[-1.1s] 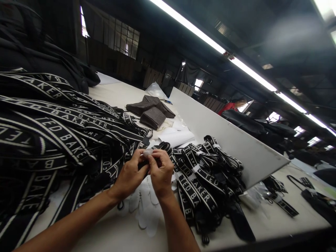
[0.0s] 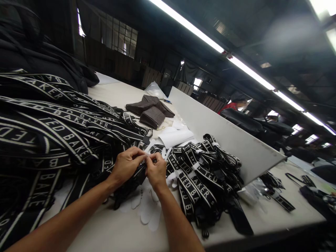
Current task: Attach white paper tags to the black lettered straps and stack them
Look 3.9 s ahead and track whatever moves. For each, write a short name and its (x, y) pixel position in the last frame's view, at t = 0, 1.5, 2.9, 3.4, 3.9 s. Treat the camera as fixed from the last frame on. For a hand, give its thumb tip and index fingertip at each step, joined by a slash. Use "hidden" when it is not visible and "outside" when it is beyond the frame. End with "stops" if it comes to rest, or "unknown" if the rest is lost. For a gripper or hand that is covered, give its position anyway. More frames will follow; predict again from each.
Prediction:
black lettered strap: (139, 174) (138, 172) (146, 166) (230, 117) (220, 149)
white paper tag: (146, 153) (142, 156) (155, 152) hidden hidden
right hand: (147, 155)/(149, 161) (145, 154)/(145, 164) (153, 150)/(150, 159) (235, 126)/(239, 117) (200, 135)/(198, 133)

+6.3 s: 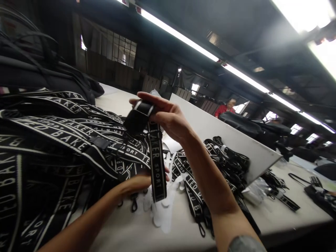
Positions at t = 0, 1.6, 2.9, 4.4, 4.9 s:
black lettered strap: (152, 137) (192, 109) (138, 173) (144, 173) (127, 176)
left hand: (167, 179)/(169, 178) (137, 144)/(150, 150) (132, 139)/(132, 138) (156, 162)/(152, 148) (129, 140)/(132, 134)
right hand: (151, 118)/(139, 95) (200, 99)/(197, 97) (139, 187)/(129, 199) (141, 172)/(121, 192) (133, 200)/(108, 218)

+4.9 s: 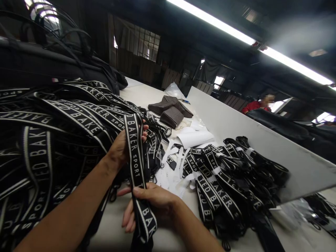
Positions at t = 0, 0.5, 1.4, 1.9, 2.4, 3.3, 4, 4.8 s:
black lettered strap: (136, 165) (144, 174) (144, 175) (156, 170) (158, 174) (179, 170) (173, 168) (179, 181)
left hand: (141, 129)/(144, 123) (154, 138)/(155, 138) (143, 131)/(146, 129) (168, 149)/(167, 147) (173, 163)/(176, 156) (182, 188)/(181, 150) (173, 176)/(177, 153) (187, 181)/(182, 179)
right hand: (138, 190)/(117, 200) (141, 178)/(140, 171) (138, 189)/(138, 175) (151, 168)/(149, 166) (158, 163)/(159, 164) (189, 155)/(188, 148) (188, 152)/(184, 148) (194, 153)/(195, 146)

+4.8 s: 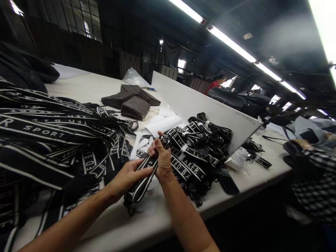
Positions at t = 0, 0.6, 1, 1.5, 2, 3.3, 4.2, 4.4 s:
black lettered strap: (147, 172) (142, 176) (146, 176) (150, 163) (151, 175) (99, 143) (131, 146) (128, 144)
white paper tag: hidden hidden hidden hidden hidden (134, 151) (120, 135) (117, 135)
left hand: (154, 168)/(152, 168) (153, 186)/(152, 183) (157, 175)/(158, 178) (141, 174)/(150, 160) (157, 165)/(157, 175) (103, 131)/(105, 134) (130, 149)/(131, 144) (129, 146)/(129, 144)
right hand: (155, 140)/(158, 133) (145, 144)/(141, 155) (163, 137)/(158, 142) (159, 138)/(158, 144) (175, 136)/(170, 140) (133, 141)/(138, 149) (130, 145)/(135, 150) (130, 144)/(132, 148)

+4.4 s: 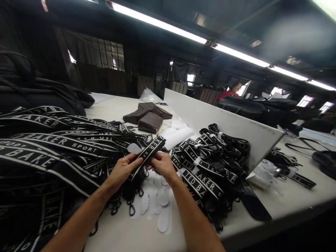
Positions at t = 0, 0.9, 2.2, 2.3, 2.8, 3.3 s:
black lettered strap: (144, 157) (142, 171) (140, 178) (140, 178) (141, 178) (139, 181)
white paper tag: (135, 149) (148, 158) (145, 162) (145, 162) (144, 165) (144, 162)
left hand: (145, 158)/(145, 157) (148, 167)/(149, 165) (144, 163)/(144, 166) stops
right hand: (146, 157)/(148, 161) (148, 161)/(149, 161) (142, 164)/(145, 163) (142, 164)/(145, 165) (141, 163)/(144, 167) (142, 165)/(144, 168)

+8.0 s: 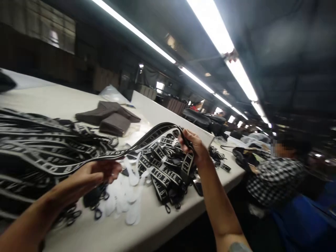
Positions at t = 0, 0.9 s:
black lettered strap: (144, 140) (138, 170)
left hand: (105, 173)/(116, 163) (90, 157)/(94, 157)
right hand: (181, 128)/(180, 137) (177, 182)/(170, 174)

